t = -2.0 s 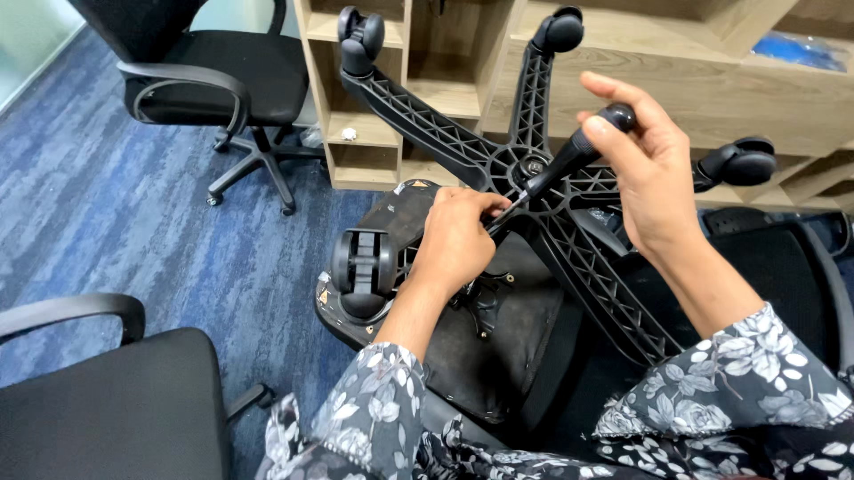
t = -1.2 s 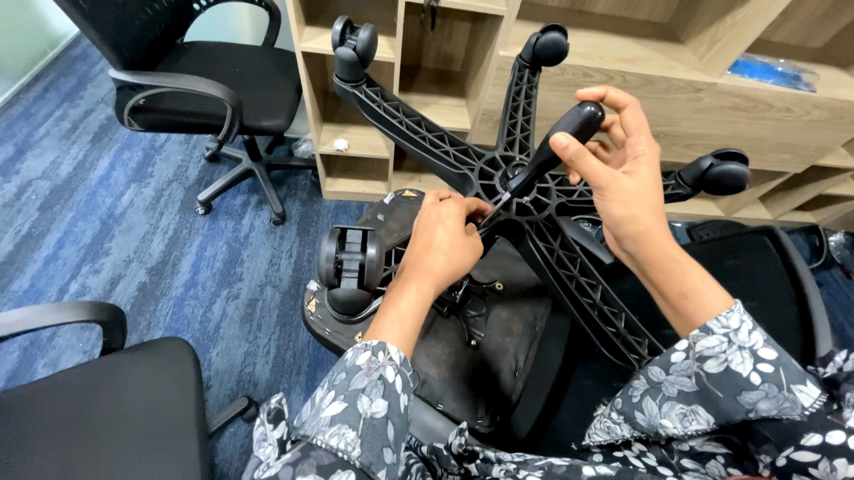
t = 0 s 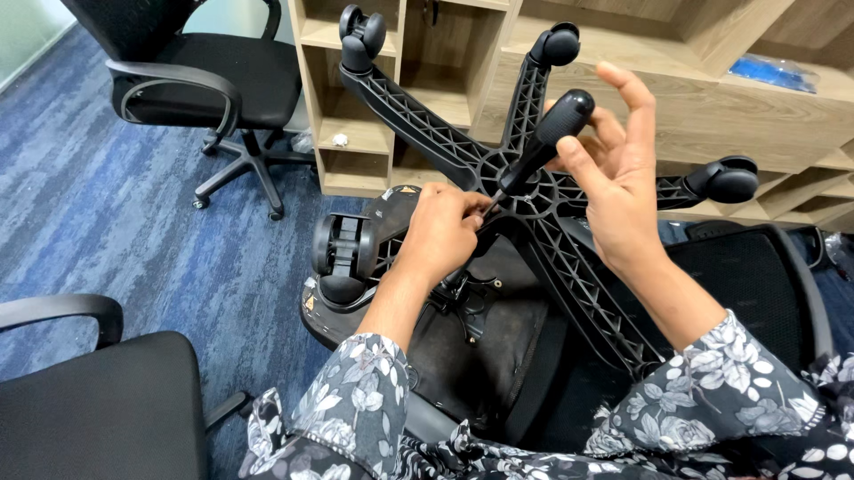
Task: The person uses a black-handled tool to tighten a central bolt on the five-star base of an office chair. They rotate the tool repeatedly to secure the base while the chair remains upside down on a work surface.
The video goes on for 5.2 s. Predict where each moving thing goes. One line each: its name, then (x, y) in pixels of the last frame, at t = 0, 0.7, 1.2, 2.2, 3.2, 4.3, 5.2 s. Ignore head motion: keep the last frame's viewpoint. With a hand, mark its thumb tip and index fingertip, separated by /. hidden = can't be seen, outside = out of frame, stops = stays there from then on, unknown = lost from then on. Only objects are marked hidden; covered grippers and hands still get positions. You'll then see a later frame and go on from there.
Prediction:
black-handled screwdriver: (540, 144) (543, 145) (530, 139) (536, 147) (528, 155) (548, 146) (531, 166)
left hand: (479, 218)/(488, 202) (479, 217)/(490, 206) (480, 215)/(465, 211) (468, 200)/(474, 195) (460, 218)/(473, 201) (430, 223)/(431, 213) (490, 228)/(491, 226)
right hand: (559, 144)/(602, 71) (561, 142)/(582, 78) (552, 151)/(573, 93) (538, 139)/(560, 86) (540, 143)/(560, 97) (575, 144)/(588, 86) (538, 154)/(543, 116)

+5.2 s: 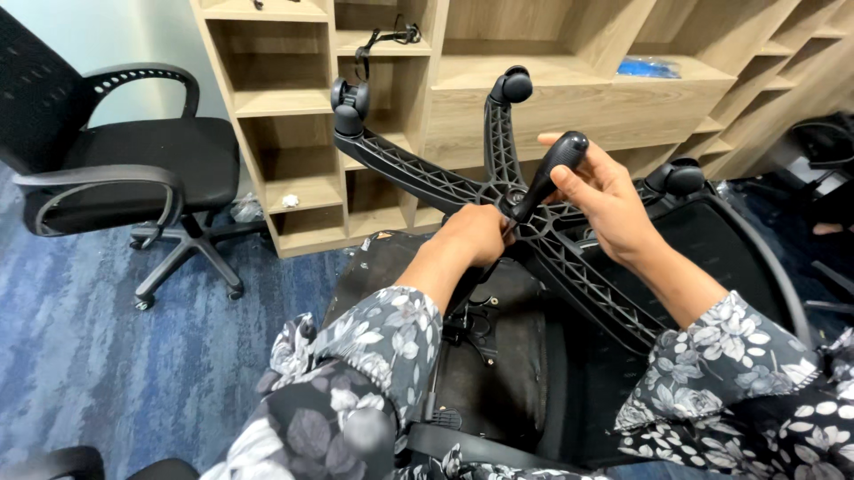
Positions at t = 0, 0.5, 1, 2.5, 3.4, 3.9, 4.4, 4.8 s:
left hand: (508, 242)/(504, 240) (494, 243)/(497, 231) (498, 248)/(487, 239) (501, 243)/(498, 234) (500, 243)/(502, 232) (497, 236)/(506, 224) (506, 246)/(494, 238) (500, 238)/(509, 226)
right hand: (551, 169)/(541, 136) (551, 167)/(563, 113) (551, 176)/(562, 119) (573, 166)/(584, 117) (545, 190)/(572, 117) (564, 172)/(567, 115) (553, 184)/(564, 144) (563, 172)/(570, 117)

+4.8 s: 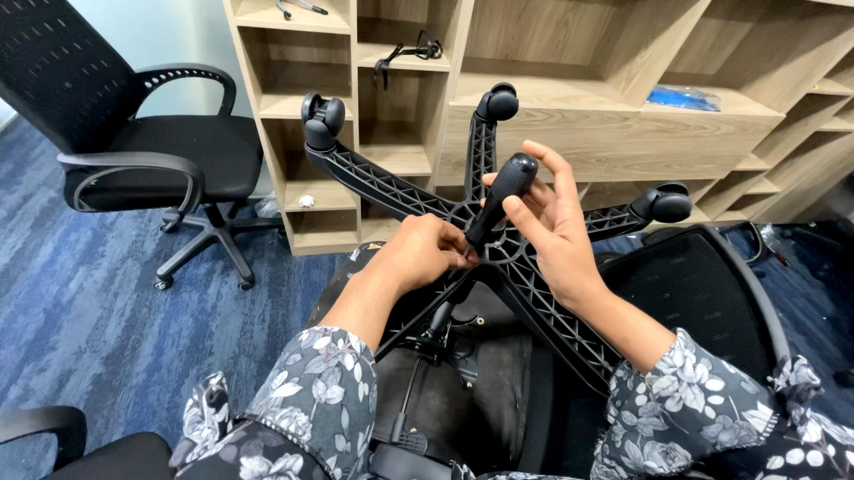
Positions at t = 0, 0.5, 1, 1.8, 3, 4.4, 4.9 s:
left hand: (461, 263)/(472, 253) (466, 267)/(468, 249) (463, 268)/(453, 258) (470, 272)/(455, 250) (478, 243)/(480, 205) (489, 250)/(478, 199) (478, 248)/(489, 234)
right hand: (509, 204)/(525, 149) (501, 204)/(510, 150) (492, 216)/(497, 168) (490, 230)/(499, 177) (507, 215)/(511, 169) (503, 225)/(511, 179) (508, 226)/(519, 180)

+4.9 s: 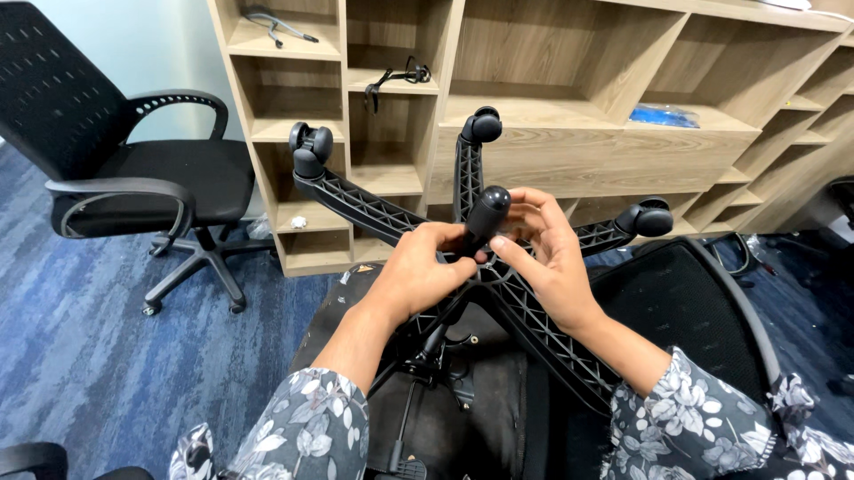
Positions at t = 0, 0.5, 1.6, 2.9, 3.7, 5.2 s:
black-handled screwdriver: (480, 223) (505, 222) (493, 217) (497, 231) (485, 240) (496, 228)
left hand: (468, 266)/(479, 251) (483, 268)/(485, 220) (481, 265)/(478, 239) (482, 274)/(478, 236) (487, 284)/(473, 258) (477, 278)/(461, 255)
right hand: (497, 243)/(505, 197) (499, 239)/(513, 181) (515, 225)/(534, 185) (488, 260)/(494, 194) (481, 272)/(497, 202) (502, 233)/(512, 185)

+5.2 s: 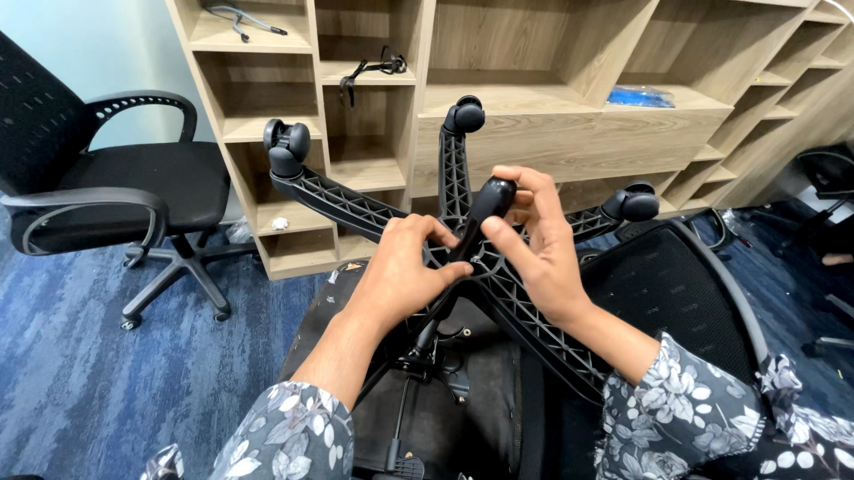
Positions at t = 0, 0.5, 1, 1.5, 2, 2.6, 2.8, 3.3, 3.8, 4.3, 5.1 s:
black-handled screwdriver: (482, 220) (481, 213) (471, 230) (490, 219) (488, 226) (488, 239) (487, 227) (487, 228) (488, 219) (483, 225) (481, 223)
left hand: (465, 272)/(447, 249) (460, 264)/(457, 240) (475, 283)/(452, 252) (456, 267)/(450, 251) (470, 282)/(454, 254) (477, 290)/(470, 264) (467, 272)/(459, 249) (475, 278)/(461, 247) (462, 269)/(454, 249) (475, 278)/(459, 244) (475, 274)/(459, 243)
right hand: (489, 225)/(495, 175) (503, 208)/(508, 171) (464, 245)/(469, 188) (501, 215)/(498, 169) (500, 219)/(495, 166) (483, 237)/(495, 209) (509, 210)/(504, 181) (486, 230)/(487, 187) (516, 203)/(515, 171) (507, 216)/(499, 185) (497, 216)/(496, 179)

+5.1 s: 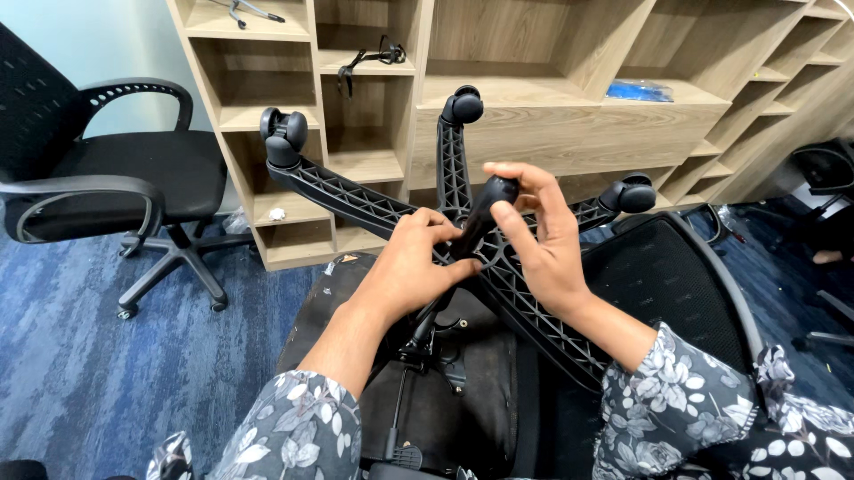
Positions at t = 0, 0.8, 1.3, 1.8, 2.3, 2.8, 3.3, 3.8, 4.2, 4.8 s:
black-handled screwdriver: (483, 217) (467, 216) (493, 215) (482, 222) (490, 221) (489, 212) (477, 222) (490, 207) (456, 218) (500, 213)
left hand: (476, 269)/(460, 238) (467, 268)/(457, 254) (465, 262)/(453, 244) (470, 270)/(456, 240) (471, 276)/(455, 243) (468, 262)/(457, 241) (478, 273)/(466, 260) (459, 258)/(457, 241) (464, 261)/(454, 235) (471, 257)/(466, 242)
right hand: (499, 211)/(499, 173) (481, 215)/(486, 179) (507, 198)/(513, 171) (499, 203)/(494, 179) (503, 212)/(502, 169) (518, 200)/(516, 168) (480, 227)/(491, 186) (511, 199)/(512, 162) (462, 239)/(470, 176) (515, 180)/(523, 164)

